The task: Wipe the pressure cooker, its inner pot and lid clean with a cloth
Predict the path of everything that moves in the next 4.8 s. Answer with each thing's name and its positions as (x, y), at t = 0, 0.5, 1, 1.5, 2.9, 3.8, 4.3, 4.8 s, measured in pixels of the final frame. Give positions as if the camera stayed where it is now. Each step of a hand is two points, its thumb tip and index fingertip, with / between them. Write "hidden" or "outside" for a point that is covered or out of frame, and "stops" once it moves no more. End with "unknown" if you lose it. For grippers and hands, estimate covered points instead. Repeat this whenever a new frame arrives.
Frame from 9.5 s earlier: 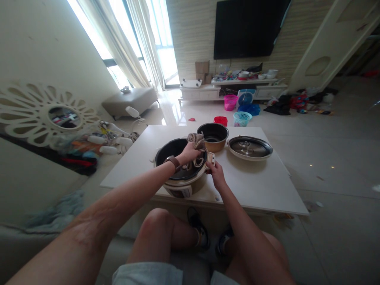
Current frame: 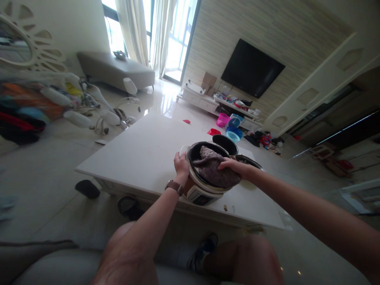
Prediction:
brown patterned cloth: (214, 169) (205, 163) (199, 147) (210, 175) (200, 157) (209, 153) (203, 167) (214, 163)
right hand: (215, 168)/(211, 164) (198, 158)/(198, 159) (195, 145)/(193, 143) (220, 182)/(213, 182) (198, 159)/(193, 155) (212, 150)/(212, 146) (206, 172)/(201, 170) (214, 164)/(210, 170)

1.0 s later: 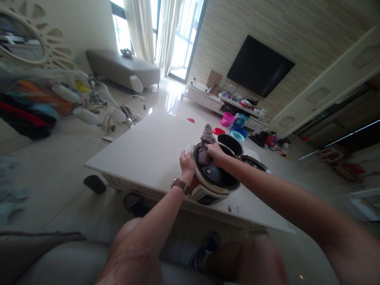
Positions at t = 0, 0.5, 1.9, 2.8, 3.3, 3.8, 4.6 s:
brown patterned cloth: (205, 146) (216, 175) (206, 157) (215, 152) (209, 167) (220, 163) (225, 169)
right hand: (201, 144)/(199, 142) (226, 182)/(219, 183) (204, 158)/(200, 154) (218, 150)/(218, 146) (212, 172)/(207, 169) (220, 164)/(216, 169) (234, 168)/(230, 167)

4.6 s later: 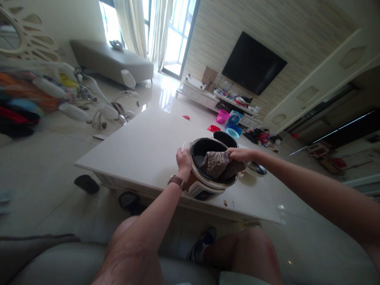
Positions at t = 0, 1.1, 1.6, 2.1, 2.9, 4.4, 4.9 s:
brown patterned cloth: (221, 165) (204, 159) (204, 164) (206, 162) hidden (265, 187) (244, 189)
right hand: (229, 163)/(226, 163) (211, 167)/(202, 159) (211, 176)/(204, 176) (217, 162)/(208, 161) unknown

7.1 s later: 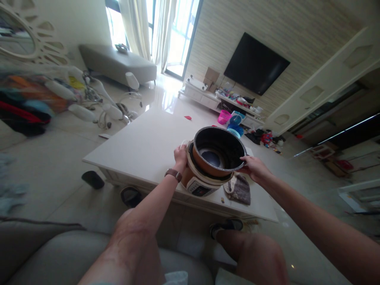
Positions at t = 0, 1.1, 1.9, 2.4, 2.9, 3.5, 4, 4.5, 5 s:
copper-colored inner pot with black lining: (218, 153) (212, 159) (218, 156) (218, 156) (218, 156) (218, 156) (218, 156) (218, 156) hidden
pressure cooker lid: (250, 162) (250, 162) (249, 164) (266, 176) (295, 197) (290, 212) (316, 225) (261, 153) (219, 151)
left hand: (185, 145)/(187, 149) (185, 145)/(187, 148) (183, 144)/(185, 149) (188, 144)/(187, 146) (249, 199)/(247, 192) (246, 209)/(244, 189) (245, 211)/(246, 196) (193, 152)/(196, 151) (192, 142)/(187, 140)
right hand: (237, 157)/(240, 158) (233, 165)/(239, 173) (255, 172)/(255, 173) unknown

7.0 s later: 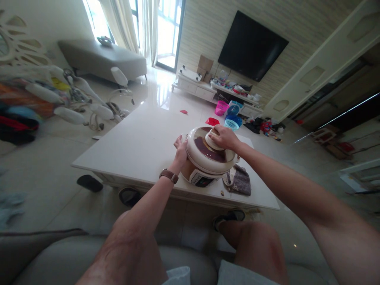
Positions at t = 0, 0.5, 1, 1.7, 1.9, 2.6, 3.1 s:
left hand: (185, 140)/(183, 135) (186, 140)/(183, 136) (187, 142)/(185, 139) (189, 144)/(187, 140) (189, 145)/(187, 141) (188, 145)/(186, 141) (191, 148)/(184, 140)
right hand: (209, 135)/(213, 135) (209, 137)/(211, 135) (210, 137)/(211, 134) (210, 137)/(211, 134) (210, 137)/(211, 134) (210, 137)/(211, 134) (209, 131)/(211, 127)

